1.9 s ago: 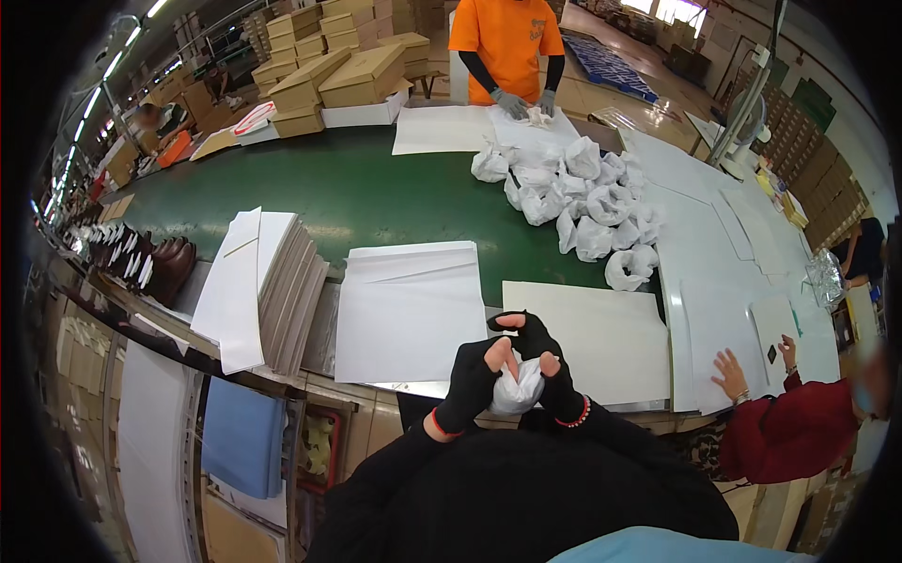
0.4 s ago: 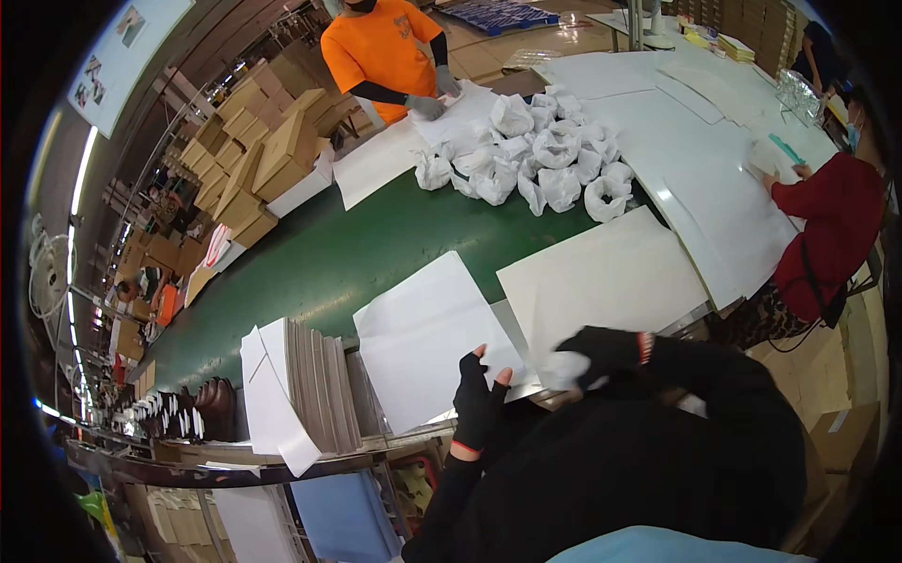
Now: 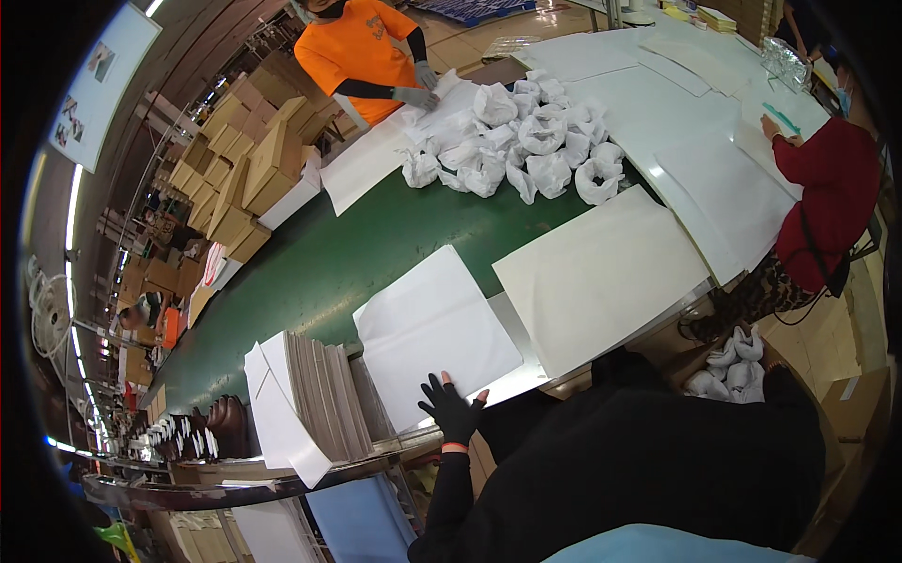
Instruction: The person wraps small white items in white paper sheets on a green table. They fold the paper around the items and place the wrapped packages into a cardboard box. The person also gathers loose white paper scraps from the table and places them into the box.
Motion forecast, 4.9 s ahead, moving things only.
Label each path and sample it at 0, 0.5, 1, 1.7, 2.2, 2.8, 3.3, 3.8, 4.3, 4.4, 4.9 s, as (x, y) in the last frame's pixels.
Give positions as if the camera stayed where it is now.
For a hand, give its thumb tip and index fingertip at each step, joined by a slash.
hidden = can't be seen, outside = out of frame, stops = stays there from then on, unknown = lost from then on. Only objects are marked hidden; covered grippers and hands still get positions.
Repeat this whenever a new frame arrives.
cream stuffing paper: (599, 276) (599, 276) (599, 276) (593, 283) (459, 288) (488, 325) (400, 335) (426, 347) (461, 333) (455, 336) (454, 326)
left hand: (487, 394)/(441, 375) (466, 396)/(435, 377) (458, 399)/(435, 382) (456, 376)/(448, 368) (454, 329)/(442, 324) (448, 372)/(446, 369) (379, 372)/(332, 368) (441, 375)/(417, 367) (455, 343)/(448, 325) (467, 352)/(460, 333) (462, 340)/(458, 331)
right hand: (734, 383)/(743, 368) (678, 351)/(693, 345) (607, 315)/(612, 301) (617, 245)/(619, 238) (549, 329)/(545, 321) (596, 262)/(595, 254) (473, 379)/(459, 356) (500, 386)/(489, 381) (536, 374)/(533, 360) (532, 375)/(527, 360) (521, 361)/(518, 353)

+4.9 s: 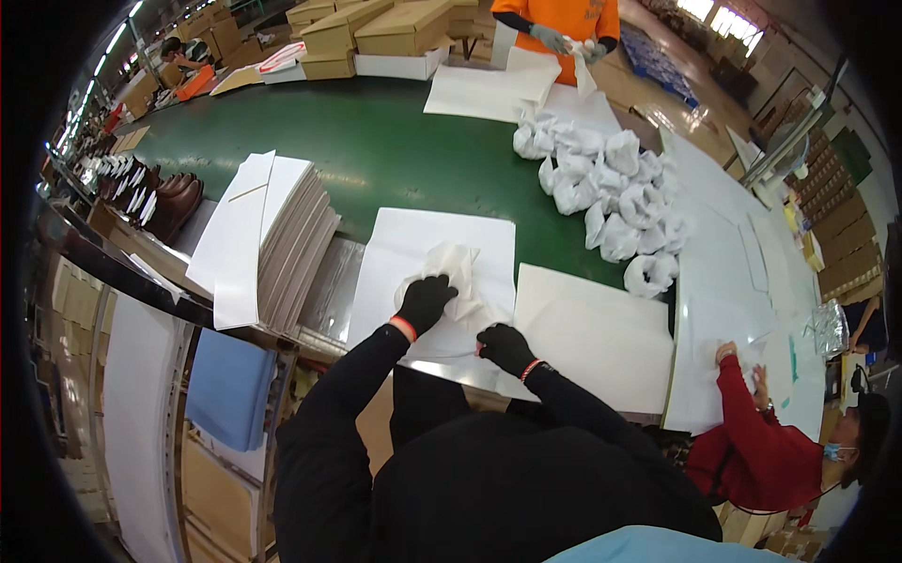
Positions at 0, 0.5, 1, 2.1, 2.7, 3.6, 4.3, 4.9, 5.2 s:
cream stuffing paper: (454, 284) (444, 303) (448, 316) (440, 307) (448, 307) (456, 295) stops
white wrapping sheet: (434, 293) (441, 331) (434, 333) (440, 337) (433, 334) (450, 325) (458, 332) (460, 336) (464, 340)
left hand: (449, 302)/(451, 291) (441, 343)/(444, 335) (451, 333)/(445, 327) (437, 333)/(431, 329) (431, 342)/(445, 324) (432, 324)/(444, 307) stops
right hand: (479, 357)/(482, 349) (483, 347)/(485, 337) (472, 343)/(479, 315) (464, 355)/(458, 326) (469, 380)/(465, 358) (457, 374)/(447, 346) (448, 356)/(447, 349) (456, 355)/(449, 341) (457, 365)/(454, 354)

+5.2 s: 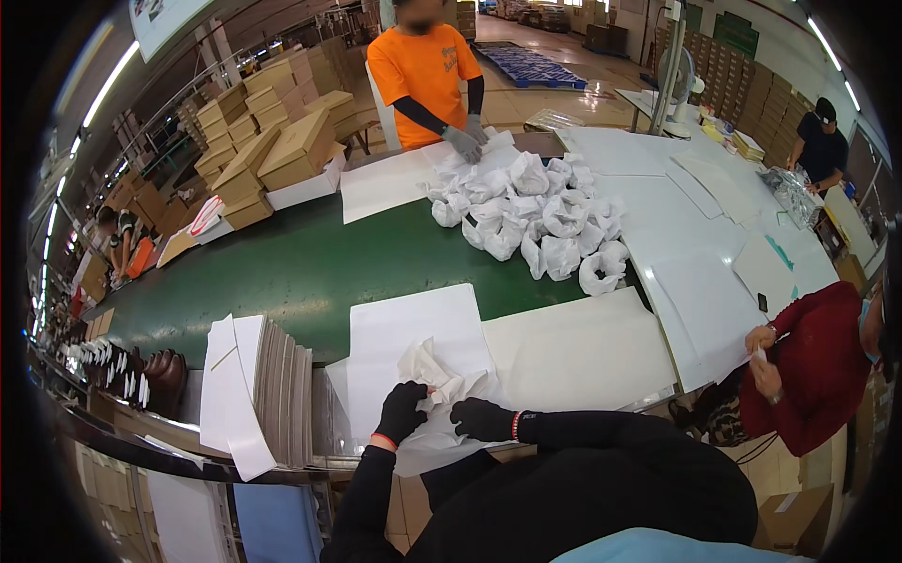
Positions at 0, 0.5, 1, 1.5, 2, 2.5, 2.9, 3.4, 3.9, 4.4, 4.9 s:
cream stuffing paper: (440, 377) (426, 385) (420, 379) (416, 384) (415, 380) hidden hidden hidden hidden hidden hidden
white wrapping sheet: (435, 419) (439, 420) (435, 420) (439, 420) (435, 420) (432, 414) (423, 407) (447, 383) (460, 362) (457, 390) (485, 411)
left hand: (426, 416)/(432, 393) (446, 437)/(439, 410) (421, 409)/(430, 402) (450, 429)/(430, 396) (416, 400)/(414, 396) (426, 407)/(412, 377) (392, 390)/(388, 393) (448, 425)/(423, 404) (468, 382)/(455, 366) (493, 404)/(467, 374) (475, 392)/(438, 367)
right hand: (465, 435)/(457, 427) (463, 414)/(453, 406) (452, 438)/(437, 428) (458, 419)/(438, 401) (440, 397)/(417, 384) (447, 414)/(422, 385) (461, 432)/(452, 403) (449, 391)/(451, 387) (474, 411)/(468, 384) (500, 439)/(489, 416) (511, 447)/(496, 424)

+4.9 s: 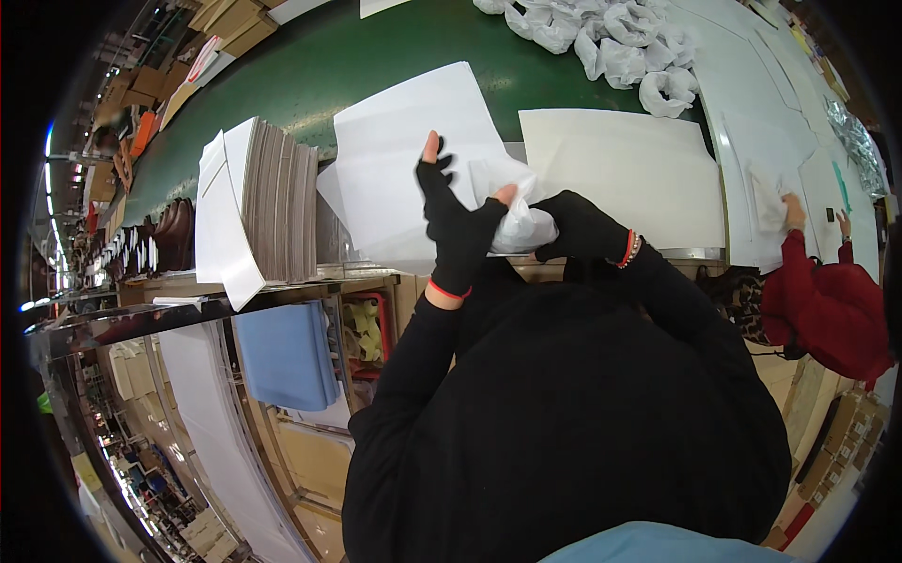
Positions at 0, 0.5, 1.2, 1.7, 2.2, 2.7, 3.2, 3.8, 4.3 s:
white wrapping sheet: (514, 208) (520, 227) (510, 170) (509, 191) (513, 207) (540, 231) (501, 209) (611, 269) (725, 436)
left hand: (504, 180)/(458, 142) (506, 216)/(490, 198) (514, 200)/(474, 168) (511, 220)/(493, 193) (449, 200)/(485, 202) (495, 196)/(521, 211) (497, 198)/(474, 177) (606, 261)/(604, 229) (584, 285)/(587, 262)
right hand: (539, 261)/(524, 229) (553, 271)/(541, 246) (577, 146)/(553, 133) (521, 221)/(523, 163) (521, 242)/(530, 196) (575, 171)/(501, 165) (498, 237)/(500, 172) (597, 302)/(608, 264) (727, 440)/(737, 437)

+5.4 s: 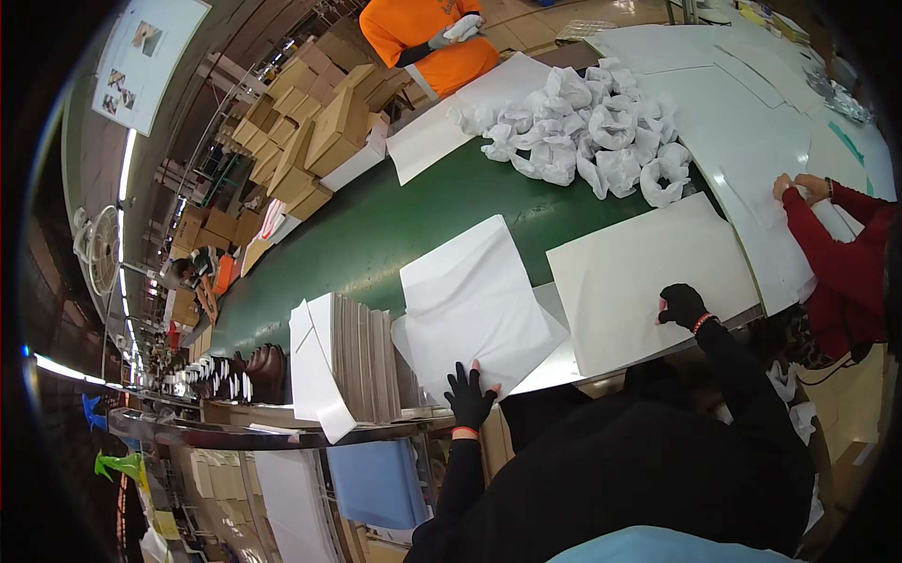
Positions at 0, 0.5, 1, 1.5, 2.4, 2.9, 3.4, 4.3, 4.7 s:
cream stuffing paper: (648, 279) (645, 286) (606, 318) (564, 312) (540, 341) (539, 346) (562, 340) (467, 330) (469, 326)
white wrapping sheet: (472, 312) (468, 324) (457, 323) (457, 323) (457, 323) (457, 323) (457, 323) (457, 323) (470, 328)
left hand: (500, 386)/(473, 362) (554, 351)/(536, 326) (567, 323)/(566, 316) (490, 337)/(488, 329) (491, 320)/(508, 300) (445, 333)/(473, 314) (572, 367)/(563, 313) (473, 358)/(449, 335) (470, 336)/(446, 317)
right hand: (656, 321)/(667, 310) (662, 311)/(667, 299) (599, 330)/(594, 318) (655, 297)/(657, 288) (545, 343)/(549, 310) (570, 320)/(576, 314) (554, 332)/(564, 325) (558, 368)/(546, 354) (561, 359)/(554, 351)

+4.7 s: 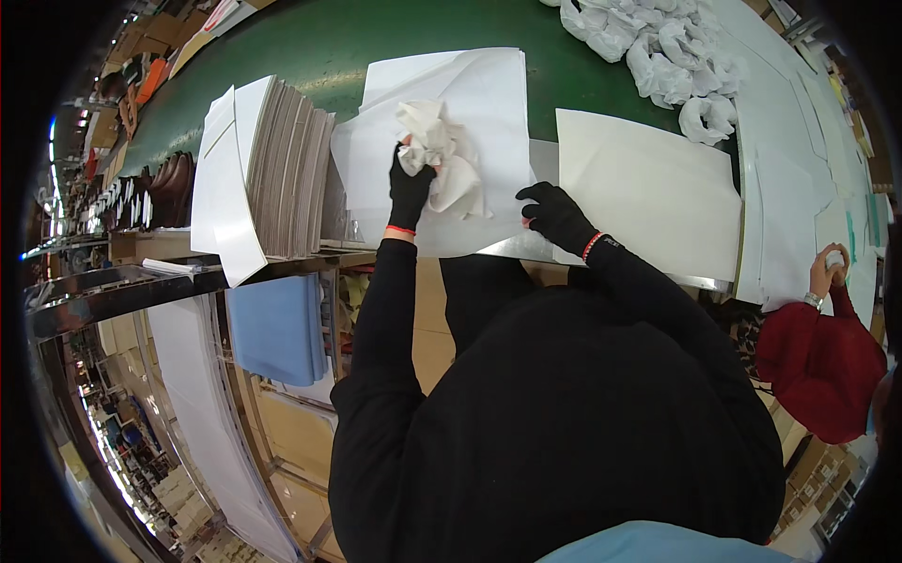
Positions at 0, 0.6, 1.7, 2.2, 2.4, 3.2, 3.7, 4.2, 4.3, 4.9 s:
white wrapping sheet: (440, 158) (477, 153) (462, 141) stops
left hand: (433, 167)/(411, 136) (426, 175)/(423, 157) (427, 178)/(423, 151) stops
right hand: (531, 231)/(527, 219) (540, 130)/(563, 88) (565, 127)/(605, 78) (571, 143)/(604, 96) (567, 145)/(598, 97) (547, 150)/(579, 100) (528, 192)/(552, 156) (552, 210)/(551, 183) stops

